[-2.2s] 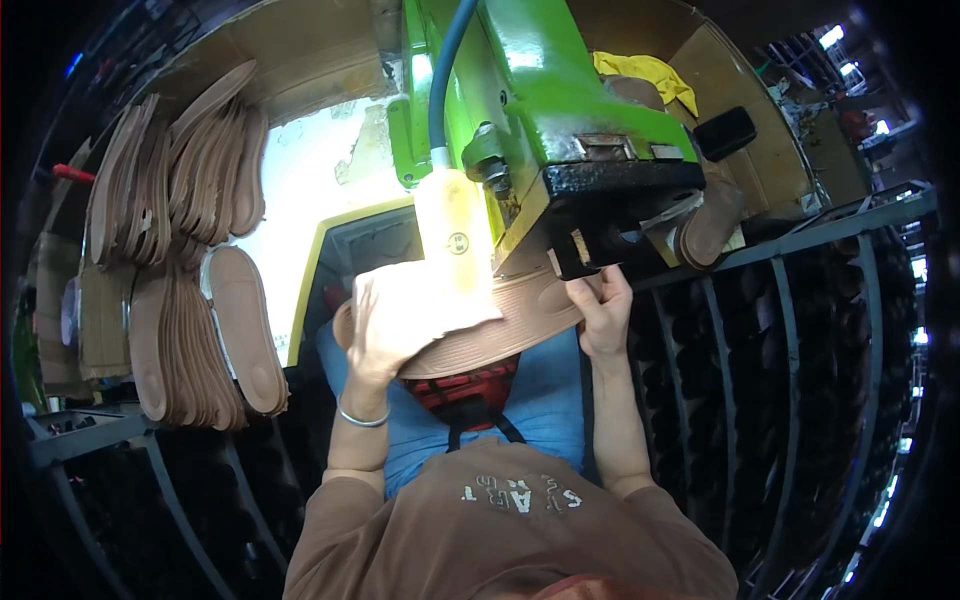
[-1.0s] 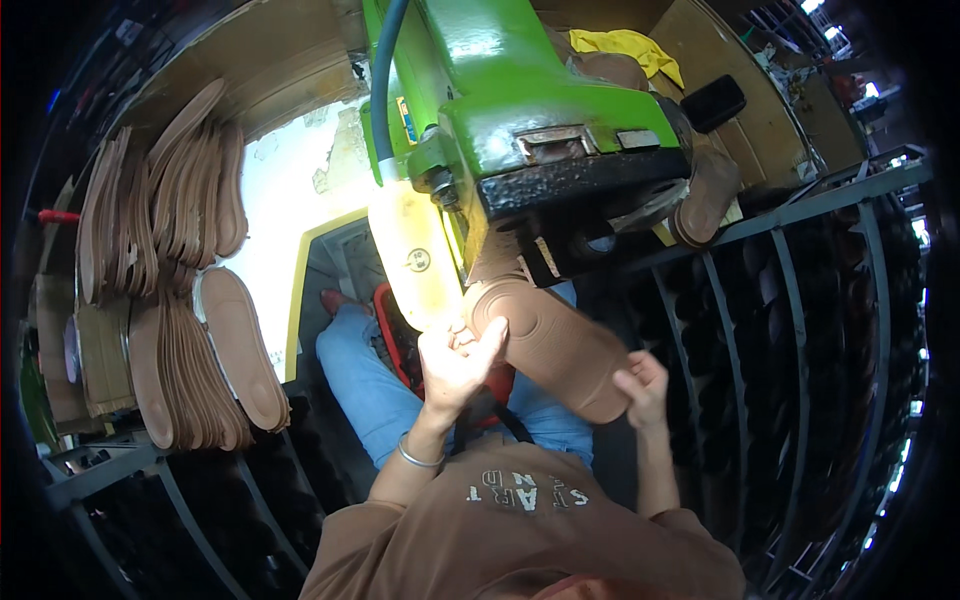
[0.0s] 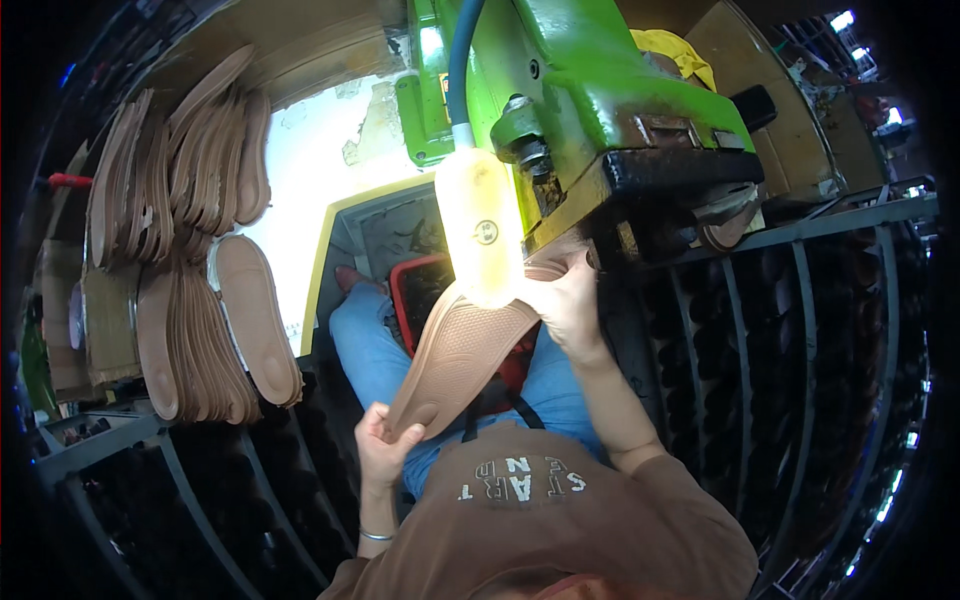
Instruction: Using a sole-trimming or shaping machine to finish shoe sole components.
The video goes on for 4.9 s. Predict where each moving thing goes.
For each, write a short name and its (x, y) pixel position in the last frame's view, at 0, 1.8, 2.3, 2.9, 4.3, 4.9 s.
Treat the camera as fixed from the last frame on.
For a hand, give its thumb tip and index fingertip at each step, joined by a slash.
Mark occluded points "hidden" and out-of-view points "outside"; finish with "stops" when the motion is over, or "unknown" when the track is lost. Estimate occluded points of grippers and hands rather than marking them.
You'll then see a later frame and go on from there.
brown shoe sole: (465, 345) (740, 204) stops
brown shoe sole: (257, 318) (551, 344) (612, 297) (484, 325) (596, 317) (474, 340)
left hand: (422, 424)/(404, 416) (555, 280)/(548, 278) (531, 308)/(526, 286) (395, 337)/(385, 307) (527, 314)/(518, 285) (385, 360)/(371, 337)
right hand: (498, 281)/(513, 229) (553, 413)/(551, 388) (699, 260)/(698, 245) (601, 259)/(604, 231) (683, 345)/(685, 328) (568, 278)/(571, 249)

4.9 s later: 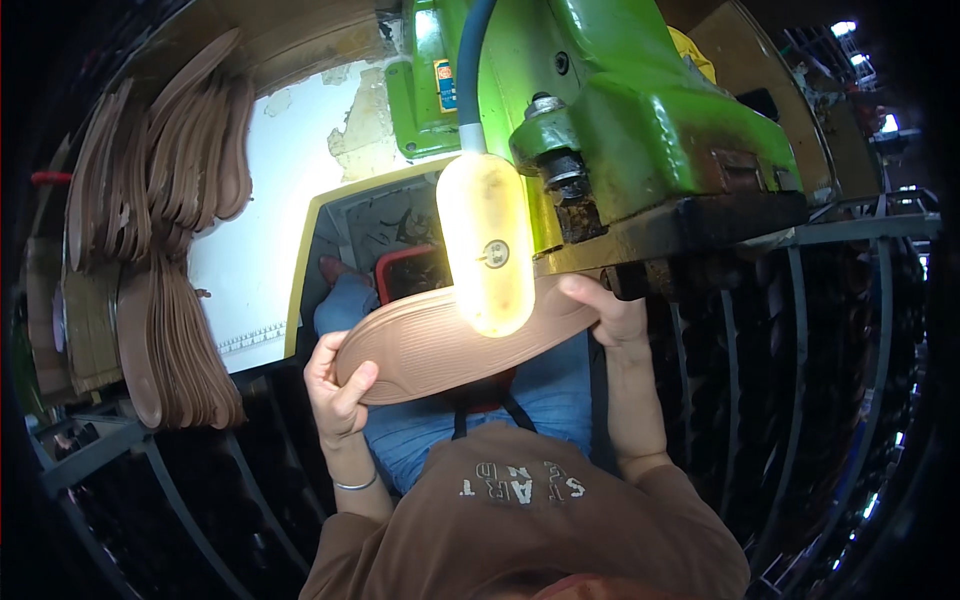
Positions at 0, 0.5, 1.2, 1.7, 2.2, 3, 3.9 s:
brown shoe sole: (465, 343) (503, 347) (494, 320) (484, 304) (498, 304) (526, 304) (608, 276)
left hand: (373, 364)/(357, 340) (479, 413)/(469, 392) (382, 322)/(394, 306) (399, 294)/(424, 283) (462, 286)/(452, 255) (454, 315)/(437, 289) (558, 352)/(543, 336)
right hand: (566, 282)/(570, 251) (519, 299)/(542, 267) (596, 266)/(585, 262) (588, 293)/(572, 304) (564, 347)/(562, 321) (627, 241)/(619, 229) (599, 328)/(618, 288)

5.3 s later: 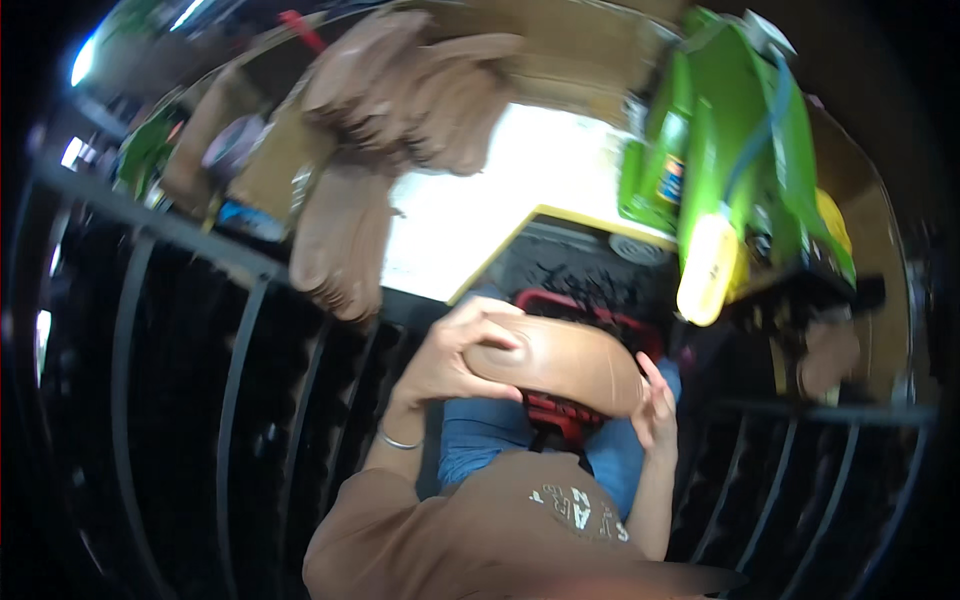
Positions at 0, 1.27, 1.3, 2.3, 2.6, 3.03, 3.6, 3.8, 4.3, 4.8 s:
brown shoe sole: (555, 363) (669, 365) (667, 366) (643, 396) (687, 403) (698, 366) (582, 358) (667, 360) (625, 352) (606, 385)
left hand: (514, 398)/(519, 342) (619, 346)/(617, 320) (611, 343)/(609, 317) (654, 350)/(656, 332) (654, 367)/(655, 340) (638, 346)/(641, 324) (501, 337)/(495, 324) (605, 361)/(603, 343) (558, 309)/(562, 280) (529, 427)/(519, 411)
right hand: (657, 379)/(642, 354) (748, 386)/(757, 369) (745, 383)/(754, 366) (613, 437)/(622, 414) (708, 470)/(712, 461) (772, 355)/(778, 343) (664, 352)/(680, 320) (753, 365)/(763, 347) (721, 348)/(720, 336) (649, 341)/(661, 322)

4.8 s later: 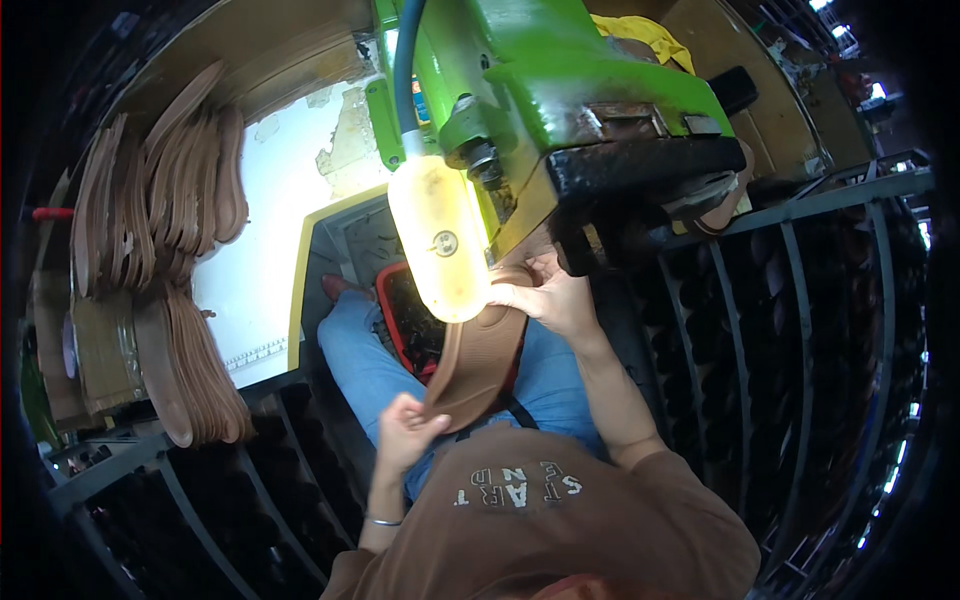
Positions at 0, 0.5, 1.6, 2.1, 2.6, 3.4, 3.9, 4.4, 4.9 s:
brown shoe sole: (480, 352) (522, 320) (767, 188) (732, 190) stops
brown shoe sole: (159, 372) (159, 372) (159, 372) (167, 373) (533, 345) (584, 322) (533, 301) (446, 351) (501, 303)
left hand: (444, 421)/(425, 414) (510, 329)/(490, 301) (179, 383)/(149, 404) (190, 412)/(156, 408) (499, 378)/(478, 291) (524, 303)/(517, 274) (466, 314)/(455, 287) (361, 388)/(351, 362) (422, 319)/(408, 291)
right hand: (486, 296)/(490, 266) (587, 249)/(588, 247) (811, 266)/(825, 261) (699, 227)/(732, 229) (593, 361)/(602, 324) (663, 332)/(668, 311) (639, 227)/(639, 191) (535, 281)/(530, 237) (616, 234)/(620, 218)

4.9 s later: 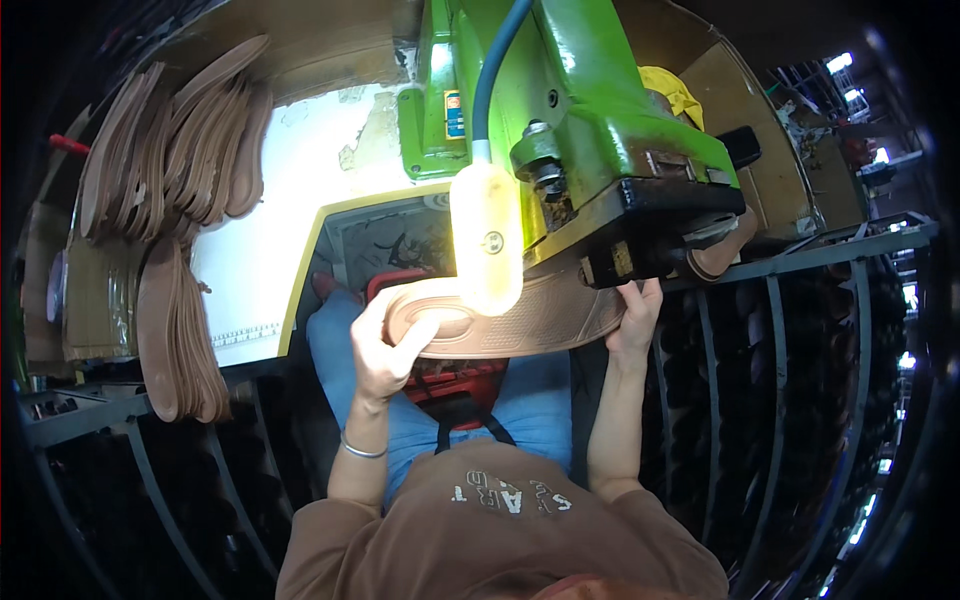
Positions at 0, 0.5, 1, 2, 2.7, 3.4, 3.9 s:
brown shoe sole: (507, 316) (433, 358) (500, 324) (494, 338) (497, 343) (536, 369) (567, 334)
left hand: (430, 320)/(420, 290) (335, 388)/(328, 364) (437, 327)/(419, 296) (446, 327)/(416, 305) (464, 340)/(428, 329) (514, 321)/(507, 309) (495, 329)/(484, 300)
right hand: (620, 268)/(626, 253) (524, 304)/(529, 264) (621, 276)/(628, 259) (579, 289)/(589, 272) (551, 289)/(563, 262) (528, 447)/(526, 420) (657, 330)/(660, 315)

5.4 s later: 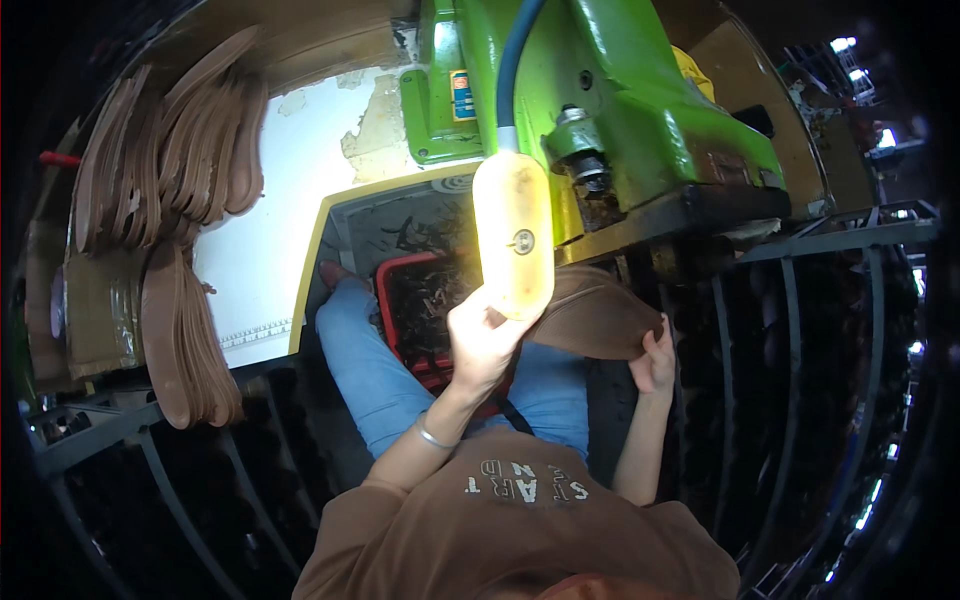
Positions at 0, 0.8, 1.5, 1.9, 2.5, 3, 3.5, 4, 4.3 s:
brown shoe sole: (582, 315) (610, 308) (603, 303) (496, 325) (527, 347) (729, 156) (710, 162) stops
brown shoe sole: (163, 336) (163, 336) (163, 336) (163, 336) (163, 336) (163, 336) (219, 314) (551, 356) (559, 345)
left hand: (540, 304)/(528, 281) (541, 301)/(528, 280) (541, 296)/(517, 270) (409, 323)/(391, 307) (517, 407)/(510, 387) (178, 350)/(148, 360) (233, 400)/(186, 379) (530, 320)/(517, 285) (563, 282)/(552, 269)
right hand: (650, 330)/(650, 313) (693, 299)/(698, 282) (684, 281)/(688, 262) (590, 273)/(591, 246) (516, 287)/(528, 274) (736, 220)/(745, 210) (689, 198)/(692, 202) (586, 387)/(594, 353) (546, 405)/(548, 372)

